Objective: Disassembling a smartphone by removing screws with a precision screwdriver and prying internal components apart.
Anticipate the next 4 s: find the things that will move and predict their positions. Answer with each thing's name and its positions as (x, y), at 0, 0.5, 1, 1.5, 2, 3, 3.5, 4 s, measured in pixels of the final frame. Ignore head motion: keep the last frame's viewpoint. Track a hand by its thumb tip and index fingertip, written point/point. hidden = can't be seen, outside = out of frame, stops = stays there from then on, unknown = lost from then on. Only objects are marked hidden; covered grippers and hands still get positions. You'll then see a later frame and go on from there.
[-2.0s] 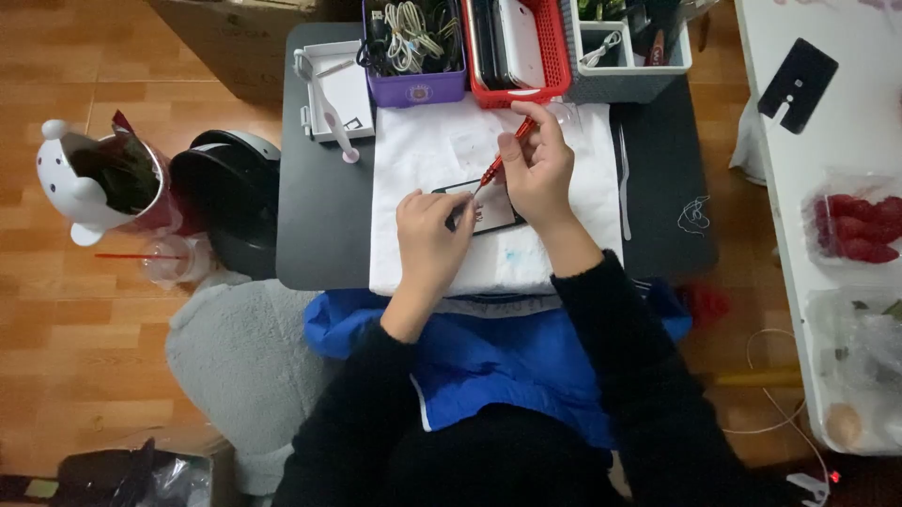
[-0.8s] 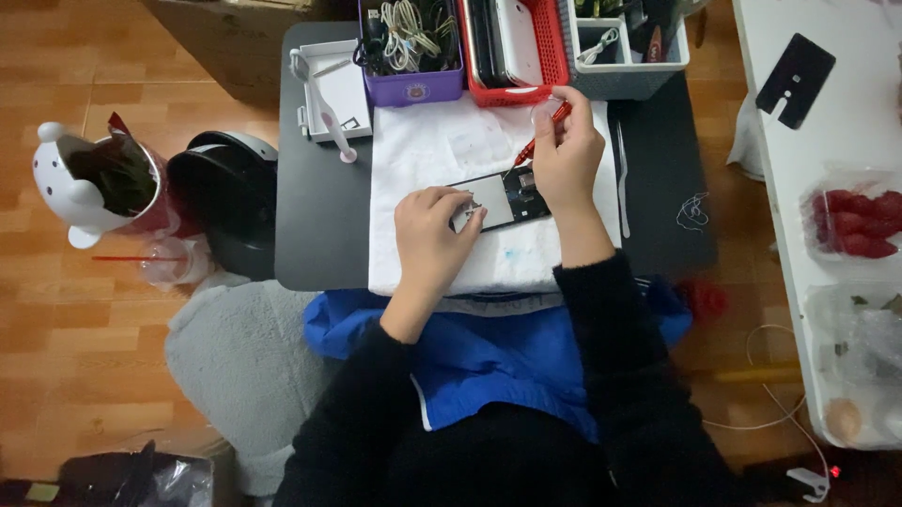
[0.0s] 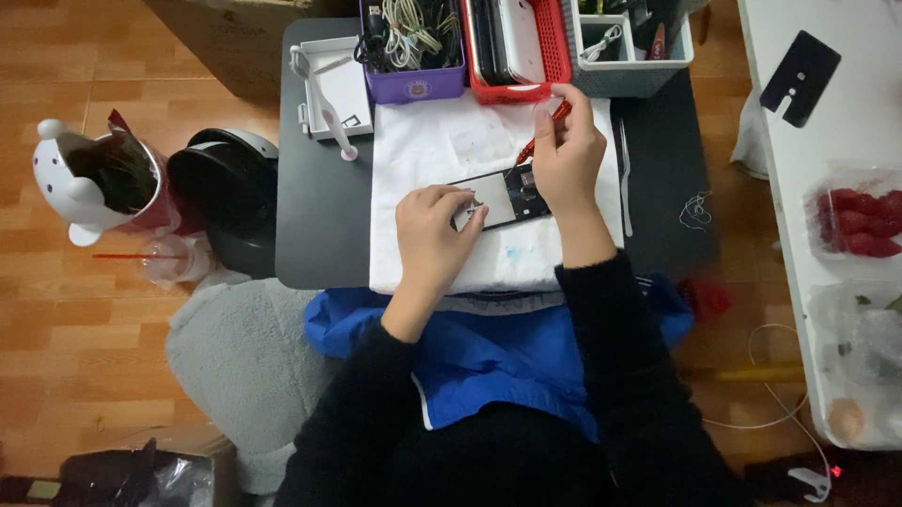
red precision screwdriver: (540, 135) (540, 136) (539, 136) (538, 135) (529, 147) (518, 147) (523, 146) (507, 142)
right hand: (541, 111)/(548, 89) (539, 112)/(549, 89) (541, 113)/(547, 89) (534, 114)/(542, 91) (503, 142)/(512, 106) (506, 138)/(505, 95) (508, 137)/(516, 108) (502, 136)/(515, 139)

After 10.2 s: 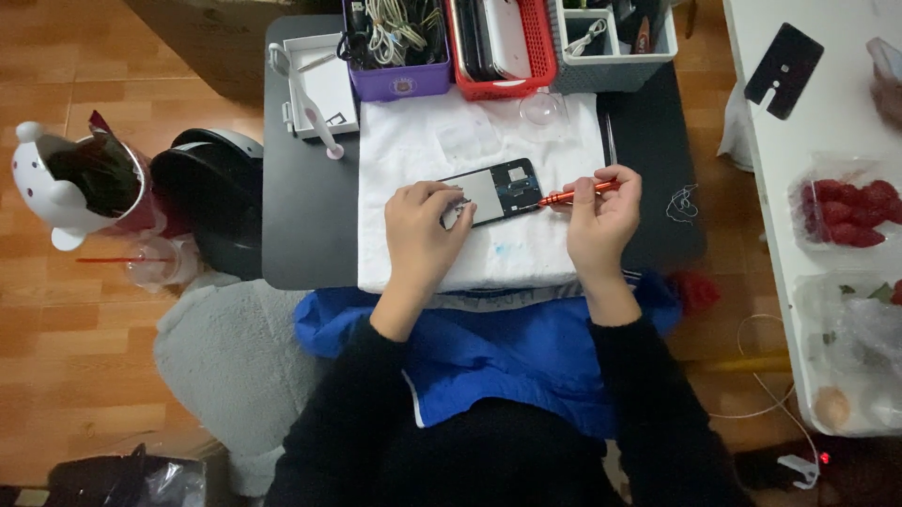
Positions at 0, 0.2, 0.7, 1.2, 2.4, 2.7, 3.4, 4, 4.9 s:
red precision screwdriver: (572, 194) (572, 194) (546, 192) (534, 183) (537, 184) (524, 146) (485, 139) (497, 132) (559, 151)
right hand: (586, 176)/(601, 173) (584, 178)/(598, 175) (534, 190)/(539, 146) (526, 175)/(520, 135) (531, 177)/(534, 142) (527, 128)/(532, 111) (492, 122)/(493, 114) (506, 114)/(512, 103) (584, 136)/(591, 119)

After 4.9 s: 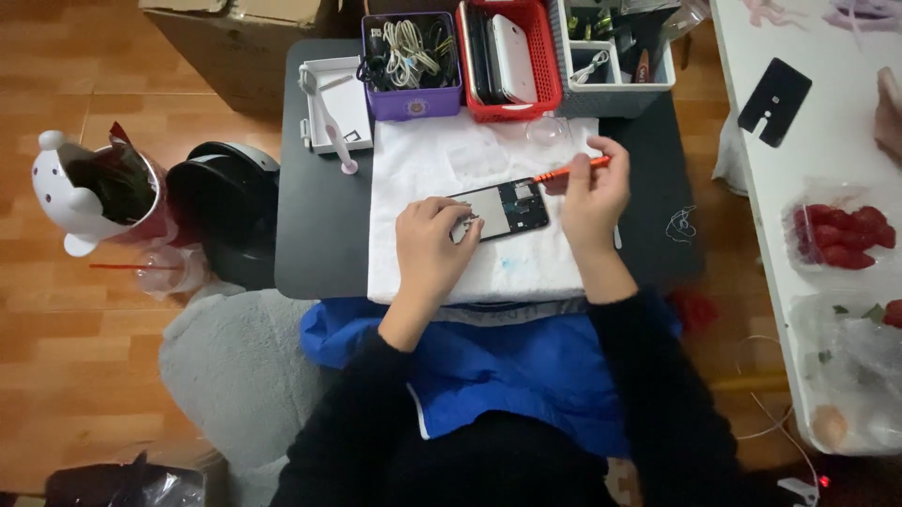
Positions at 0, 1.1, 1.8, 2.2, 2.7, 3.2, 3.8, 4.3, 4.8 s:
red precision screwdriver: (565, 170) (568, 192) (568, 194) (568, 196) (573, 198) (570, 196) (543, 193) stops
left hand: (478, 219)/(470, 214) (479, 220)/(471, 215) (478, 219)/(470, 213) (527, 257)/(524, 212) (516, 241)/(509, 198) (511, 244)/(502, 207) stops
right hand: (589, 157)/(596, 141) (585, 175)/(585, 165) (581, 177)/(583, 167) (587, 179)/(588, 168) (595, 181)/(595, 171) (586, 182)/(587, 170) (538, 185)/(521, 151) (523, 184)/(519, 159) (528, 180)/(530, 151)

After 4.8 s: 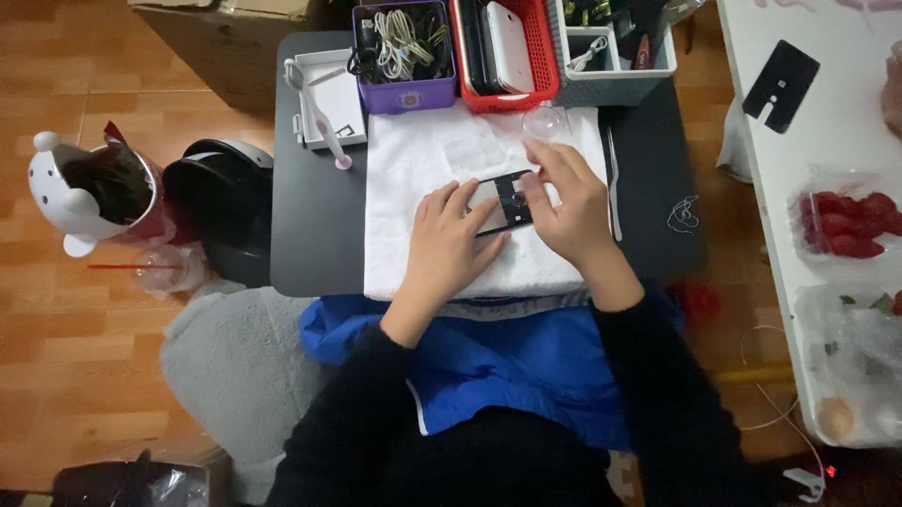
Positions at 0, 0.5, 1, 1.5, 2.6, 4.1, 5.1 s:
red precision screwdriver: (537, 183) (537, 184) (537, 183) (540, 197) (490, 145) (471, 184) (460, 189)
left hand: (503, 236)/(495, 200) outside outside (603, 502)/(618, 505) (442, 229)/(438, 211) (440, 269)/(443, 246) (449, 273)/(444, 247)
right hand: (522, 172)/(524, 142) (540, 176)/(540, 132) (535, 187)/(529, 145) (526, 187)/(524, 153) (486, 135)/(495, 107) (471, 172)/(482, 132) (459, 181)/(464, 143)

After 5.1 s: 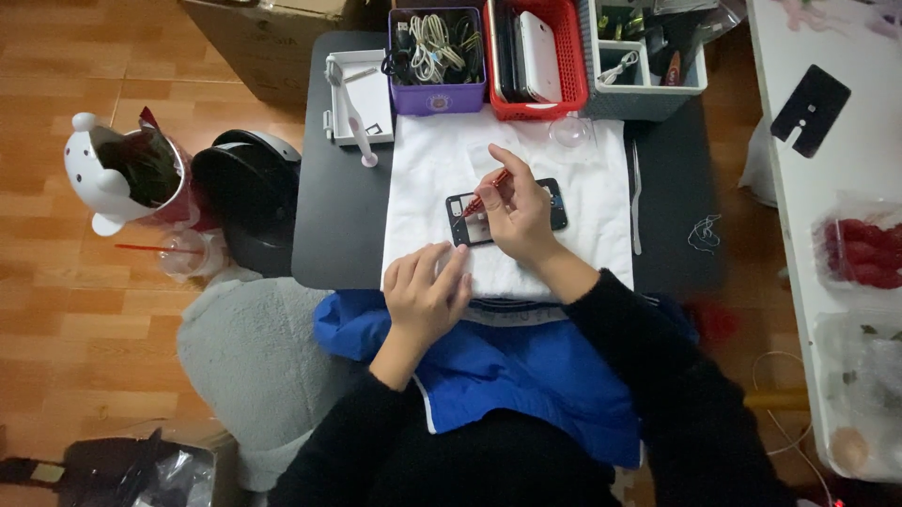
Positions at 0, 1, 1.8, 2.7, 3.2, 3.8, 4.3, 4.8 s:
red precision screwdriver: (488, 193) (495, 192) (497, 191) (481, 198) (479, 199) (471, 204) hidden hidden
right hand: (487, 186)/(495, 148) (498, 183)/(506, 148) (498, 180)/(507, 148) (487, 193)/(488, 166) (485, 195)/(485, 168) (469, 204)/(470, 172) (432, 192)/(426, 157) (453, 188)/(426, 143)

